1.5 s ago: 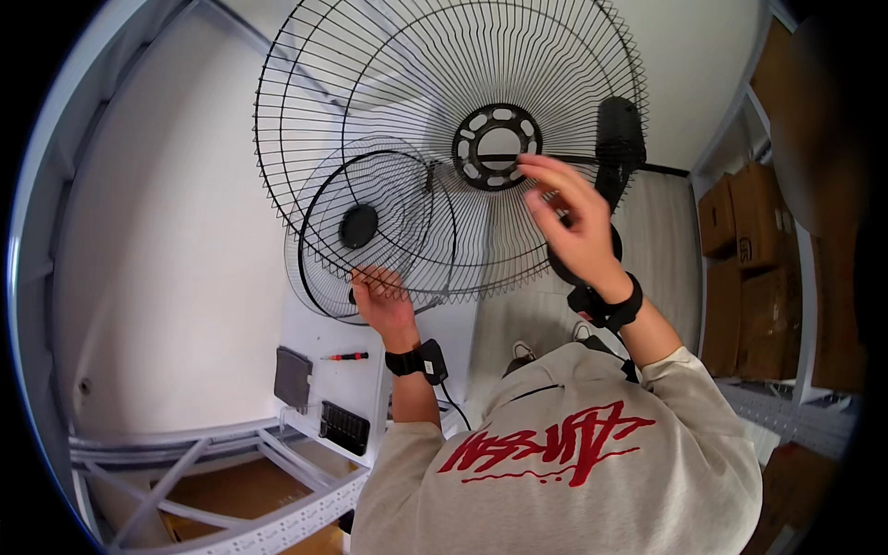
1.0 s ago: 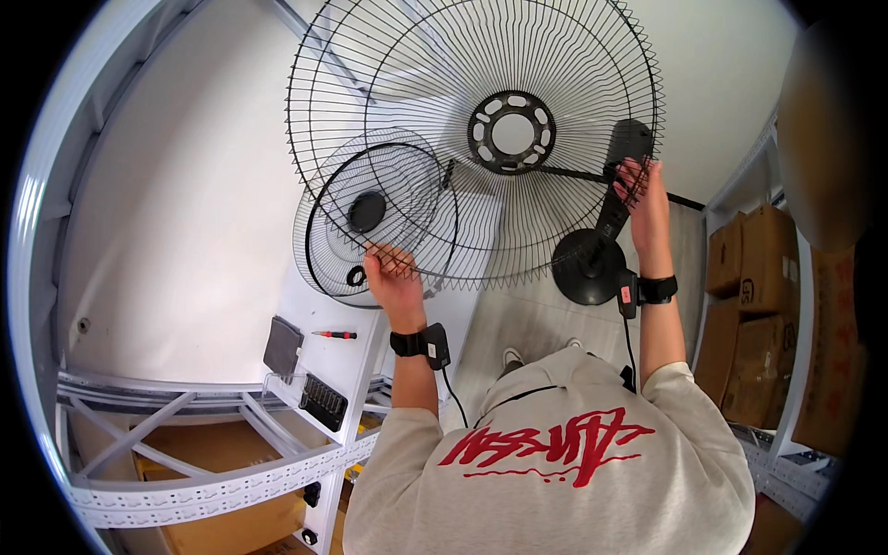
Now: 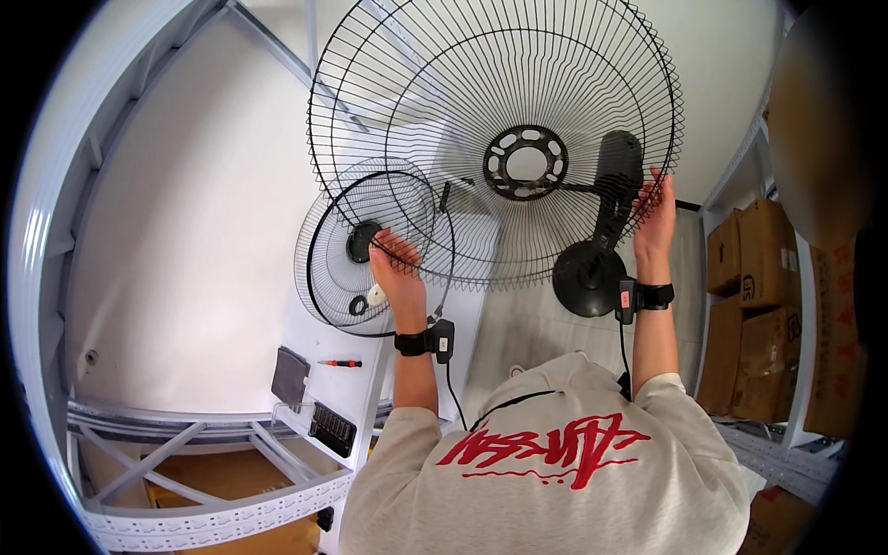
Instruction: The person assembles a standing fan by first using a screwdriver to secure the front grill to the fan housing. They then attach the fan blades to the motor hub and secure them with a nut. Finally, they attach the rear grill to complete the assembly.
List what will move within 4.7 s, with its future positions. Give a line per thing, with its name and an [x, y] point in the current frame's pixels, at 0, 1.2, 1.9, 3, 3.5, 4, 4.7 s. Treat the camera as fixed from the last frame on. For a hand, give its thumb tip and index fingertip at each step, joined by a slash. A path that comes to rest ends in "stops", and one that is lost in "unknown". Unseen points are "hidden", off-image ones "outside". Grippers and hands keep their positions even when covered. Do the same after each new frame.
left hand: [364, 247]/[388, 230] [373, 247]/[388, 250] [383, 238]/[403, 246] [385, 241]/[404, 252] [385, 243]/[404, 253] [382, 246]/[402, 253] [383, 239]/[403, 240]

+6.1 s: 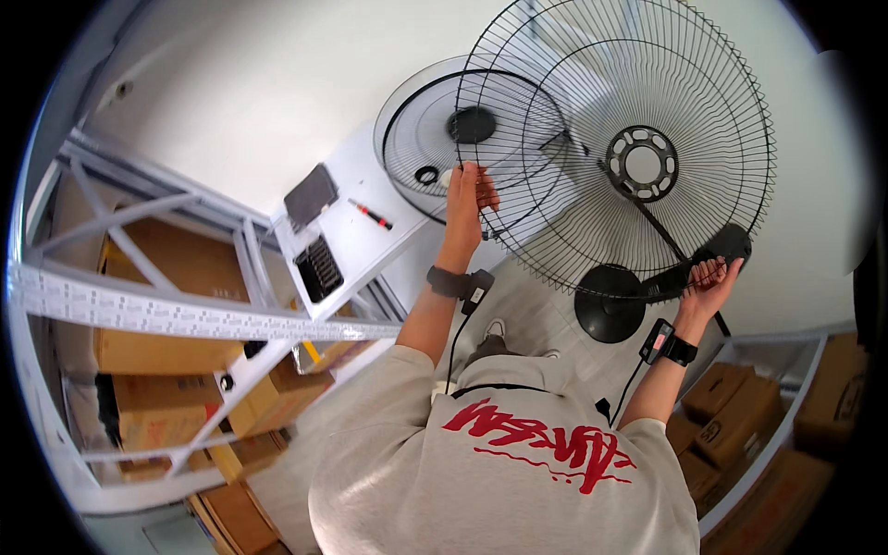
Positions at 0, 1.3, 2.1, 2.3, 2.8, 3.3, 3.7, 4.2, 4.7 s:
black wire rear fan grill with open ring hub: [640, 164] [481, 104] stops
left hand: [465, 164]/[481, 173] [374, 161]/[368, 161] [385, 153]/[380, 158] stops
right hand: [742, 259]/[721, 265] [602, 127]/[613, 136] [580, 112]/[591, 126] [579, 112]/[589, 125] [576, 111]/[592, 126] [578, 112]/[590, 127] [577, 111]/[594, 124] [579, 111]/[587, 119] [580, 112]/[587, 117]

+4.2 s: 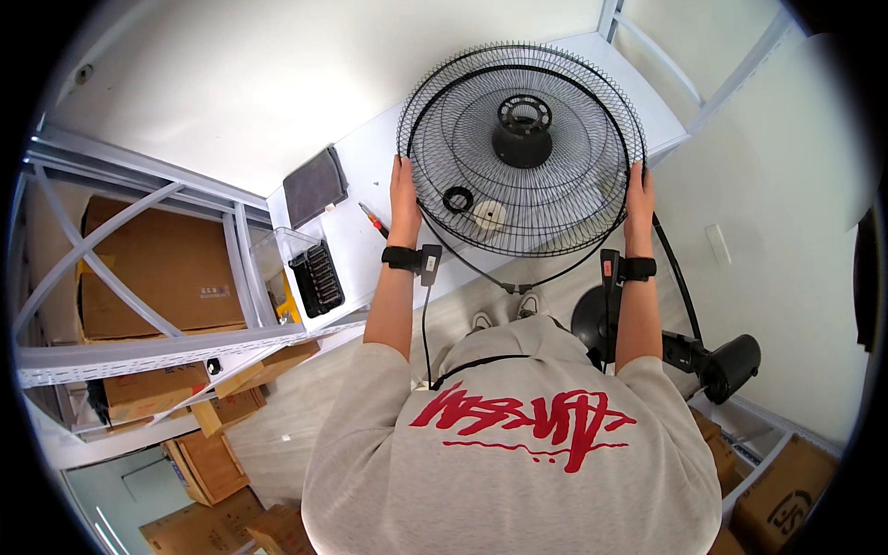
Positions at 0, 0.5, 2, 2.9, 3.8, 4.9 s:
left hand: [403, 159]/[402, 156] [409, 156]/[404, 152] [403, 151]/[400, 148] [401, 153]/[399, 150] [402, 157]/[396, 153] [396, 206]/[387, 197]
right hand: [637, 162]/[640, 165] [639, 165]/[641, 164] [638, 162]/[643, 160] [634, 162]/[643, 161] [633, 163]/[640, 162] [646, 166]/[658, 166]

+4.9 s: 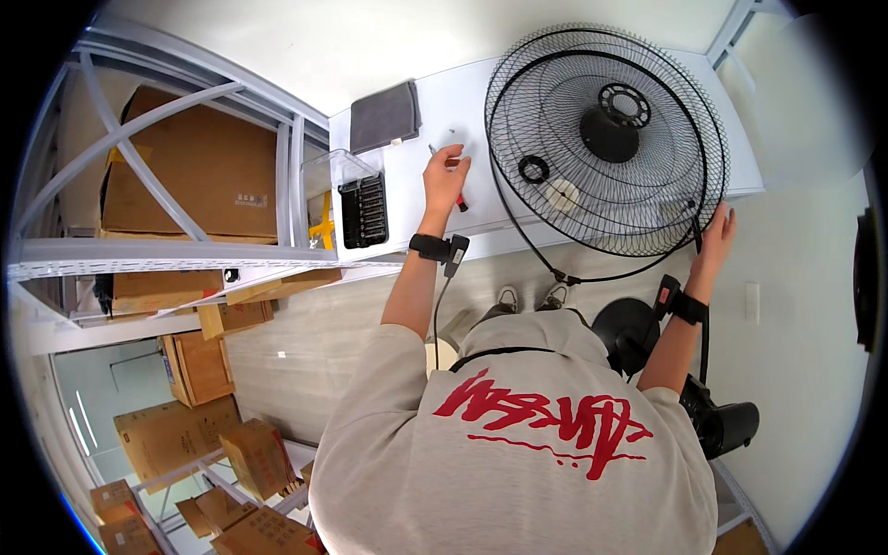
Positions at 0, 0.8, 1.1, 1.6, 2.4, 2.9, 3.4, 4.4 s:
black standing fan motor on pedestal: [727, 429] [727, 429] [727, 429] [727, 429] [727, 429] [731, 411] [736, 417] [737, 422]
left hand: [466, 160]/[459, 147] [453, 158]/[446, 148] [466, 157]/[459, 147] [475, 171]/[475, 159] [661, 340]/[674, 332] [699, 402]/[709, 377] [733, 410]/[732, 384] [728, 414]/[732, 394]
right hand: [721, 204]/[730, 208] [731, 223]/[738, 226] [730, 233]/[737, 235] [704, 243]/[717, 243] [717, 447]/[719, 449] [723, 424]/[716, 414] [724, 427]/[718, 420] [725, 429]/[728, 429]

